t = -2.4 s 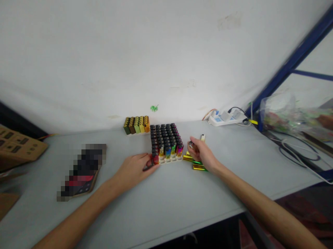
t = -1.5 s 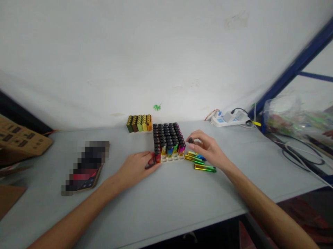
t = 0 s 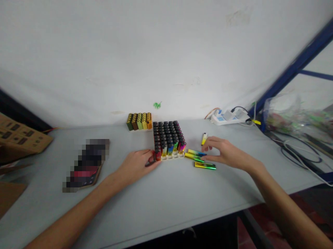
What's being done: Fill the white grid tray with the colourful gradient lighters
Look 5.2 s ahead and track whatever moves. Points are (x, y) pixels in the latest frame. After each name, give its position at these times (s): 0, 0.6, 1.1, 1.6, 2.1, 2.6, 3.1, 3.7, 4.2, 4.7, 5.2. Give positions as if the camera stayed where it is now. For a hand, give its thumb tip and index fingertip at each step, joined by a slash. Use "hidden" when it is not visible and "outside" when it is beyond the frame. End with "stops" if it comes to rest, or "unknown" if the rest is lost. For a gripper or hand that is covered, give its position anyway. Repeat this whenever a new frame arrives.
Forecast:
green-gold gradient lighter: (205, 166) (207, 156) (190, 144) (194, 146) (192, 145) (180, 150) (177, 148) stops
silver-gold gradient lighter: (204, 139) (204, 139) (204, 139) (204, 139) (204, 139) (204, 139) (204, 139) (204, 139) (203, 136) (201, 134) (194, 141)
right hand: (203, 158)/(203, 155) (206, 162)/(204, 157) (189, 142)/(185, 146) (185, 144)/(193, 154) (187, 145)/(187, 150) (181, 151)/(181, 145) (176, 151)/(177, 147) (206, 137)/(204, 137) (200, 137)/(205, 138) (200, 134)/(195, 132) (189, 142)/(199, 150)

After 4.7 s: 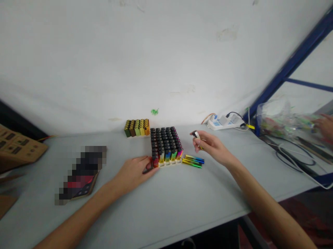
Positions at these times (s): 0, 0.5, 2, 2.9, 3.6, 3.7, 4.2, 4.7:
silver-gold gradient lighter: (198, 140) (191, 147) (162, 160) stops
blue-gold gradient lighter: (195, 159) (195, 159) hidden (195, 154) (192, 149) (191, 150) (188, 153) (186, 152)
right hand: (196, 140)/(192, 138) (186, 147)/(196, 155) (162, 162)/(159, 161) (193, 153)/(191, 153) (188, 145)/(187, 157) (186, 146)/(187, 157) (180, 153)/(185, 162) (183, 155)/(181, 156)

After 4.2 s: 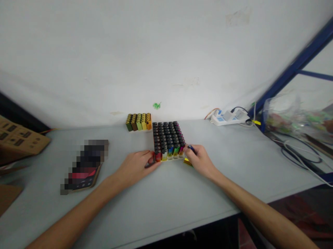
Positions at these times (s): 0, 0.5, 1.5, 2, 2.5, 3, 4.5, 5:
blue-gold gradient lighter: (190, 149) (189, 147) (172, 151) (170, 153) stops
green-gold gradient lighter: (188, 163) (188, 163) (193, 163) (195, 163) (201, 149) (197, 142) (177, 153) (176, 151)
right hand: (183, 148)/(188, 157) (186, 150)/(184, 151) (171, 155)/(172, 146) (196, 164)/(198, 162) (198, 138)/(196, 145) (190, 141)/(198, 151) (179, 156)/(178, 158) (179, 155)/(174, 144)

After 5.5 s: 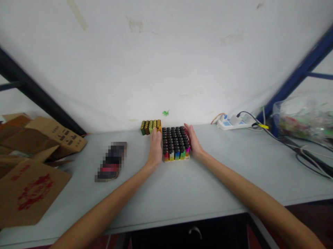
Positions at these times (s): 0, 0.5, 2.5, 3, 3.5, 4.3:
right hand: (190, 125)/(182, 123) (188, 128)/(179, 127) (189, 132)/(194, 138) (188, 132)/(193, 139) (189, 130)/(192, 138) (163, 132)/(164, 130)

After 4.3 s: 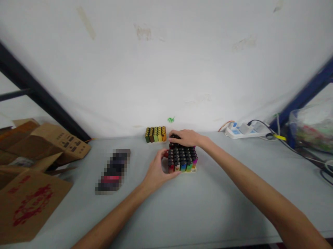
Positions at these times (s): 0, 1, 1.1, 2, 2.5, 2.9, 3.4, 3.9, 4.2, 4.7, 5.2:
white grid tray: (183, 165) (175, 149) stops
white grid tray: (181, 144) (210, 157) (209, 156) (204, 161) stops
bunch of gradient lighters: hidden (210, 151) (209, 150) (209, 157) (213, 157) (215, 160) (216, 164) (216, 159) (216, 159) (217, 160) (230, 159)
left hand: (179, 172)/(169, 151) (175, 157)/(167, 143) (175, 155)/(167, 142) (218, 179)/(195, 145) (213, 174)/(201, 142) (213, 176)/(208, 142) (212, 175)/(200, 141) (212, 176)/(200, 142) (212, 177)/(200, 142) stops
right hand: (168, 140)/(169, 137) (201, 157)/(201, 139) (201, 157)/(201, 140) (198, 140)/(202, 142) (204, 139)/(200, 147) (210, 142)/(205, 137) (202, 146)/(198, 144) (212, 146)/(206, 148) (218, 143)/(210, 147) (221, 149)/(212, 145) (207, 153)/(199, 144)

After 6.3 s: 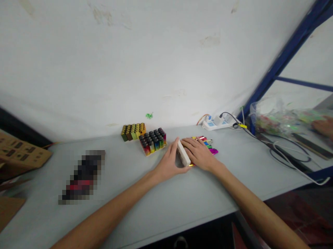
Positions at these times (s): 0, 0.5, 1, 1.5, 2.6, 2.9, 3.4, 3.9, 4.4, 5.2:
white grid tray: (153, 144) (153, 144) (153, 144) (153, 144) (153, 144) (152, 144) (158, 150) (179, 151) (178, 150) (177, 147)
white grid tray: (184, 154) (184, 154) (184, 155) (184, 155) (158, 170) (145, 178) (132, 160) (134, 154) stops
bunch of gradient lighters: (204, 149) (209, 150) (208, 151) (216, 147) (217, 148) (220, 150) stops
left hand: (190, 167)/(180, 137) (190, 168)/(180, 138) (190, 168)/(180, 138) (190, 167)/(181, 138) (163, 180)/(157, 158) (145, 191)/(142, 171) (130, 168)/(125, 158) (186, 167)/(170, 138) (186, 157)/(180, 136) (186, 158)/(173, 131)
right hand: (185, 150)/(179, 144) (189, 145)/(184, 142) (191, 142)/(192, 146) (183, 151)/(181, 148) (185, 148)/(181, 143) (155, 150)/(151, 134) (147, 149)/(157, 138) (171, 131)/(180, 138) (174, 135)/(174, 132) (191, 139)/(187, 136)

